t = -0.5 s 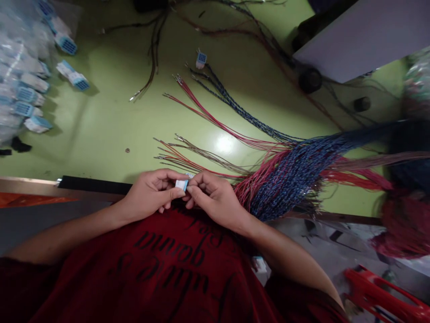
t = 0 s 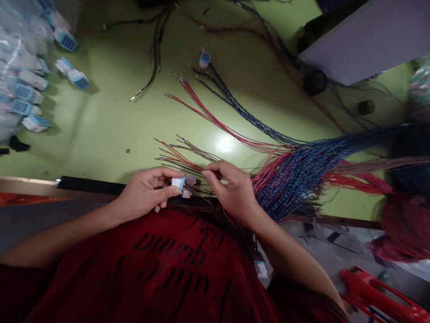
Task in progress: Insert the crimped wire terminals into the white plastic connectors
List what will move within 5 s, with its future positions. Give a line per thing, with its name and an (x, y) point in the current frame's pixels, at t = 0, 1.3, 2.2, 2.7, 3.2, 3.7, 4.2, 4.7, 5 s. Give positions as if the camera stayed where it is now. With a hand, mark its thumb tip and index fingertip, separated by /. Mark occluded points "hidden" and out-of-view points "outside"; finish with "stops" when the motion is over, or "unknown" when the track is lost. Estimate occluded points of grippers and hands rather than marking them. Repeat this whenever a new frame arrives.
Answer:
white and blue plastic connector: (178, 184) (184, 176) (186, 176) (189, 178) stops
brown crimped wire: hidden hidden hidden hidden (216, 159) (236, 148) (234, 163) (235, 164) (251, 155)
left hand: (182, 190)/(184, 178) (188, 180)/(188, 171) (190, 182)/(190, 171) (195, 184)/(193, 173) (195, 181)/(195, 169) (192, 180)/(192, 169) (191, 180)/(191, 169) (191, 181)/(191, 169) (194, 181)/(196, 170)
right hand: (202, 173)/(200, 177) (203, 176)/(202, 184) (200, 176)/(200, 183) (198, 178)/(200, 184) (223, 160)/(217, 164) (241, 156)/(239, 156) (240, 162)/(234, 158) (242, 164)/(236, 166) (249, 162)/(248, 162)

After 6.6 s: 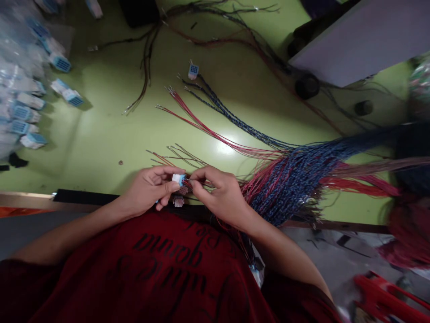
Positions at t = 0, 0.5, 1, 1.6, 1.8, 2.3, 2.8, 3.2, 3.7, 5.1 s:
white and blue plastic connector: (179, 180) (180, 179) (195, 172) (192, 167) (191, 168) (191, 167) (190, 163) (190, 163) (189, 158) (187, 156)
brown crimped wire: (189, 180) (189, 180) (205, 173) (200, 168) (200, 168) (199, 166) (199, 162) (199, 161) (199, 156) hidden
left hand: (183, 184)/(184, 174) (184, 186)/(186, 174) (197, 177)/(202, 168) (194, 171)/(199, 164) (194, 172)/(199, 164) (193, 171)/(198, 163) (194, 166)/(197, 159) (192, 166)/(197, 160) (192, 161)/(194, 152) (190, 159)/(192, 152)
right hand: (193, 180)/(190, 186) (192, 181)/(189, 184) (206, 173)/(206, 179) (202, 168)/(200, 173) (202, 169)/(200, 175) (200, 167)/(199, 172) (201, 162)/(201, 167) (200, 163)/(198, 168) (206, 152)/(202, 157) (207, 153)/(203, 158)

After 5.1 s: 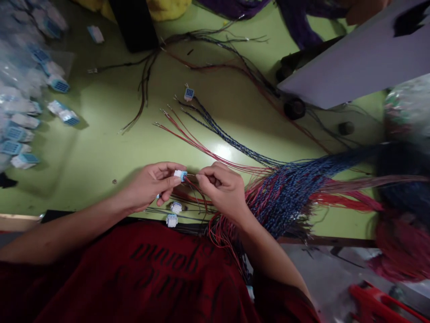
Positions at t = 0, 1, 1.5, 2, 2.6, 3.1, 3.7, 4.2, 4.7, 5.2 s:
white and blue plastic connector: (180, 176) (181, 181) (182, 180) (179, 174) (185, 179) (185, 185) hidden hidden hidden hidden
blue and black twisted wire pair: hidden hidden hidden (241, 138) (203, 173) (200, 175) (195, 191) (196, 188) stops
left hand: (183, 179)/(185, 172) (184, 185)/(188, 176) (185, 184)/(188, 176) (184, 178)/(184, 170) (188, 183)/(192, 176) (188, 177)/(193, 180) (187, 186)/(186, 188) unknown
right hand: (199, 174)/(196, 179) (192, 178)/(187, 185) (192, 179)/(189, 185) (248, 141)/(240, 140) (204, 178)/(198, 177) (204, 179)/(200, 178) (200, 189)/(199, 194) (194, 195)/(200, 190) (201, 192)/(205, 196) (200, 187)/(199, 190)

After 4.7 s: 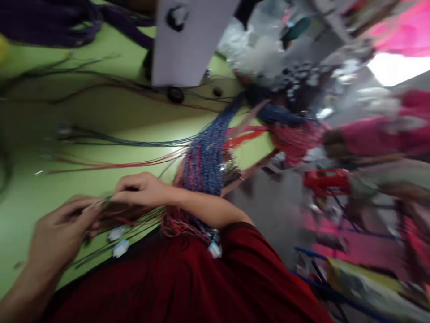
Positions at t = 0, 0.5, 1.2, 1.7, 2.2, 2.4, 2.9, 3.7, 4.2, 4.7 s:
blue and black twisted wire pair: (107, 199) (112, 197) (109, 192) stops
left hand: (104, 200)/(102, 201) (97, 199)/(103, 197) (104, 200)/(107, 199) (99, 199)/(103, 189) (101, 196)/(106, 189) (100, 194)/(107, 189) (101, 198)/(105, 191) (102, 198)/(103, 191) (103, 199)/(105, 191) (107, 202)/(107, 193)
right hand: (111, 201)/(119, 201) (117, 196)/(120, 200) (111, 191)/(114, 192) (116, 189)/(120, 191) (117, 191)/(120, 195) (115, 192)/(120, 196) (116, 194)/(121, 197) (114, 193)/(119, 197) (113, 194)/(117, 199) (111, 194)/(116, 199)

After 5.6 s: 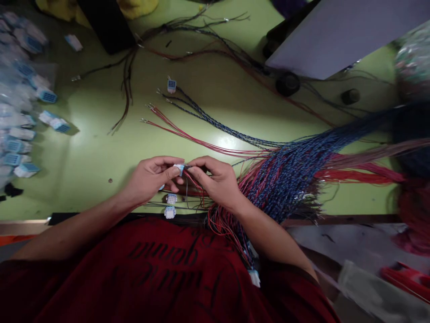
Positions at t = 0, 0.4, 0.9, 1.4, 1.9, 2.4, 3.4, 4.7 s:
white and blue plastic connector: (179, 169) (180, 170) (180, 172) (179, 169) (181, 172) (188, 166) hidden hidden
white and blue plastic connector: hidden (161, 186) (162, 187) (163, 187) (161, 186) (159, 185) (107, 195) (130, 205)
blue and black twisted wire pair: (187, 166) (190, 169) (190, 170) (188, 167) (189, 169) (197, 167) hidden hidden
black crimped wire: hidden hidden hidden hidden hidden hidden (185, 217) (181, 252)
left hand: (186, 171)/(184, 164) (184, 168)/(184, 164) (185, 173)/(185, 167) (186, 171)/(185, 164) (187, 173)/(186, 167) (177, 161)/(178, 156) (114, 194)/(108, 188) (134, 209)/(132, 198)
right hand: (189, 167)/(185, 170) (192, 169)/(193, 176) (193, 172)/(193, 181) (191, 170)/(191, 174) (190, 170)/(188, 177) (204, 170)/(206, 174) (190, 216)/(190, 218) (183, 250)/(181, 260)

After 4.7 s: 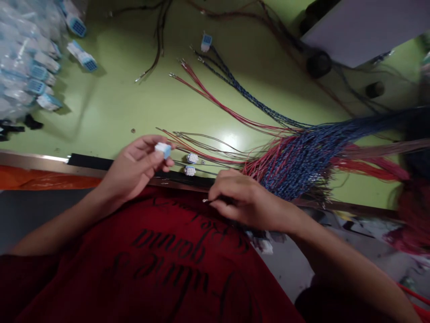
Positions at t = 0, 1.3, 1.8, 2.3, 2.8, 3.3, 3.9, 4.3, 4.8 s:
white and blue plastic connector: (163, 150) (185, 170) (188, 171) (190, 170) (188, 168) (189, 168) (178, 175) (177, 179) (181, 178)
black crimped wire: (210, 201) (202, 174) (200, 175) (201, 174) (198, 170) (197, 170) (197, 177) (195, 183) hidden
left hand: (167, 154)/(164, 144) (186, 172)/(186, 163) (190, 173)/(189, 164) (191, 171)/(189, 164) (192, 170)/(189, 163) (195, 171)/(189, 165) (183, 175)/(182, 170) (179, 179)/(180, 176) (186, 181)/(186, 174)
right hand: (212, 200)/(210, 208) (205, 175)/(197, 173) (206, 174)/(204, 182) (206, 173)/(204, 180) (202, 168)/(200, 176) (198, 170)/(197, 177) (203, 168)/(201, 176) (205, 164)/(202, 168) (191, 183)/(190, 189)

